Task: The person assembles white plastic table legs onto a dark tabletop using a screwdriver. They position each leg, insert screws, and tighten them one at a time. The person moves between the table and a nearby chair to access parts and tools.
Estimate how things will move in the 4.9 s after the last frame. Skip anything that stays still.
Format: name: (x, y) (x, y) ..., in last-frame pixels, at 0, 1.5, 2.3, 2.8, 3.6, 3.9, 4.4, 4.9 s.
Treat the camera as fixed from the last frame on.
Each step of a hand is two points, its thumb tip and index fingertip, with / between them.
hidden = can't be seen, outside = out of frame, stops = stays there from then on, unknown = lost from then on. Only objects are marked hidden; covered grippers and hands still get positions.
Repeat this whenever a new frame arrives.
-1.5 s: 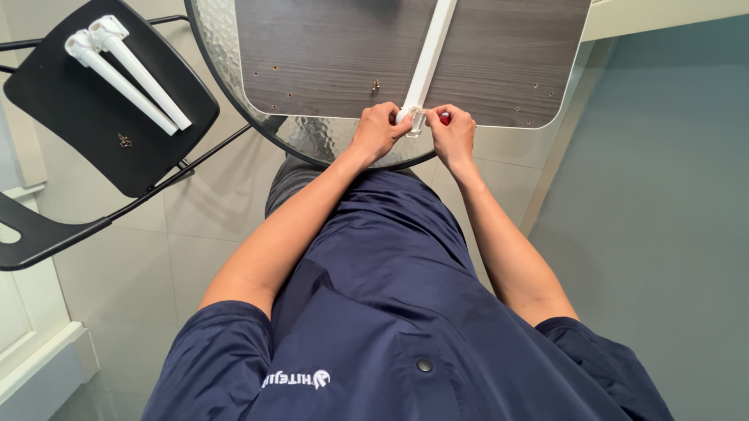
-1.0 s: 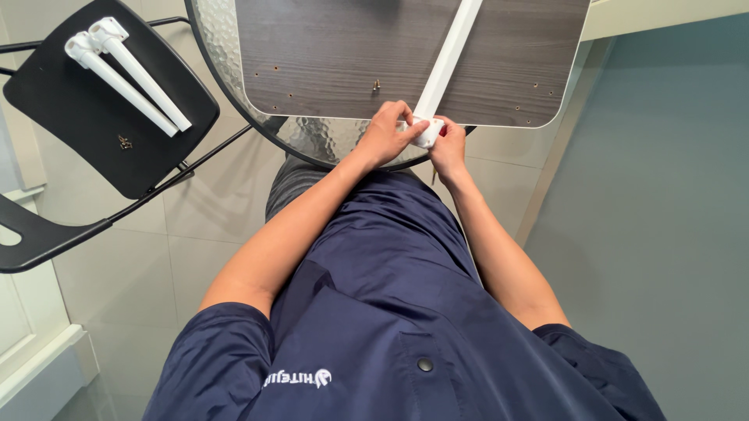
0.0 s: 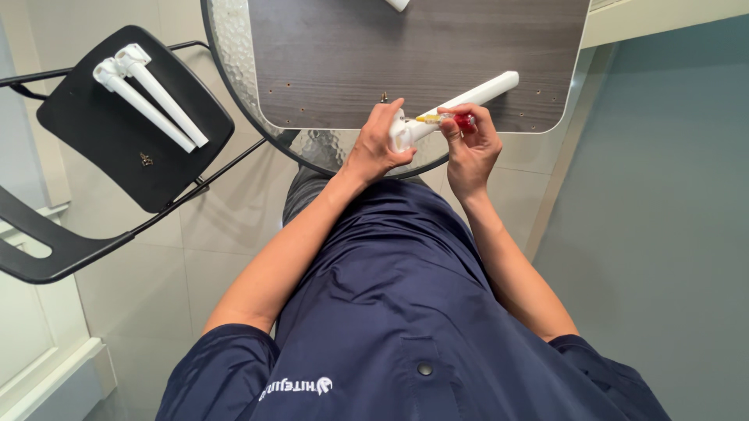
white plastic table leg: (454, 109) (453, 95) stops
yellow and red screwdriver: (442, 119) (433, 136) (429, 141) (427, 140) (425, 137) (427, 140) (426, 141) (444, 131)
left hand: (413, 152)/(402, 100) (402, 139)/(407, 88) (406, 130)/(407, 88) stops
right hand: (446, 122)/(452, 109) (441, 152)/(441, 139) (427, 152)/(438, 147) (423, 146)/(423, 138) (426, 142)/(423, 131) (418, 148)/(426, 137) (419, 147)/(426, 135) (429, 127)/(435, 119)

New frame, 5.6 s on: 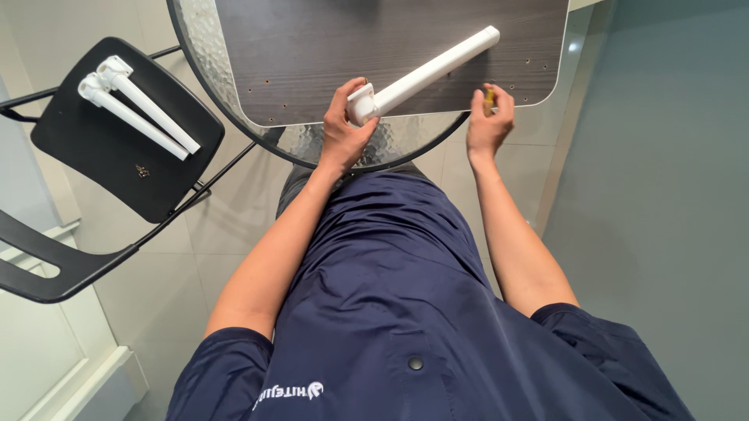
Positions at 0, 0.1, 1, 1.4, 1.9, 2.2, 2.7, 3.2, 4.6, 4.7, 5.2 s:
white plastic table leg: (424, 74) (424, 72) (309, 62) (309, 62) (322, 60) (319, 62) (312, 57) (298, 87) stops
yellow and red screwdriver: (488, 99) (480, 89) (377, 81) (361, 75) (386, 71) (390, 74) (385, 73) (368, 76) (162, 196) (164, 193) (158, 188)
left hand: (377, 119)/(363, 80) (375, 116)/(357, 76) (287, 122)/(266, 109) (297, 127)/(279, 117) (323, 131)/(293, 117) (308, 124)/(278, 111) (318, 118)/(298, 100) (286, 132)/(270, 120) (171, 223)/(174, 222) (174, 223)/(177, 221) (163, 214)/(157, 210)
right hand: (479, 93)/(488, 88) (471, 82)/(479, 78) (363, 81)/(371, 75) (356, 79)/(361, 72) (379, 81)/(386, 77) (386, 81)/(391, 79) (391, 81)/(393, 79) (360, 85)/(365, 87) (165, 204)/(166, 204) (166, 204)/(166, 203) (151, 197)/(156, 195)

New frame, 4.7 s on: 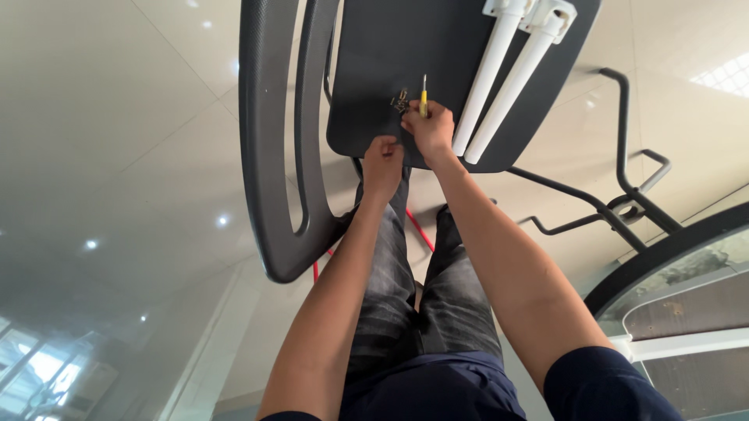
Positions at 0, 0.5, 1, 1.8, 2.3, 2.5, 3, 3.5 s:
white plastic table leg: (691, 345) (691, 345) (691, 345) (692, 350) outside outside (529, 318) (508, 215)
yellow and red screwdriver: (424, 103) (487, 170) (614, 338) outside outside outside (491, 354) (494, 254)
left hand: (399, 145)/(395, 138) (449, 183)/(447, 170) (594, 320)/(610, 300) (606, 351)/(624, 324) outside outside (545, 292)/(569, 241) (478, 254)/(481, 230)
right hand: (410, 112)/(409, 107) (475, 171)/(469, 162) (600, 339)/(598, 324) (631, 419)/(636, 407) outside outside/(602, 419) (472, 355)/(483, 344) (469, 257)/(487, 262)

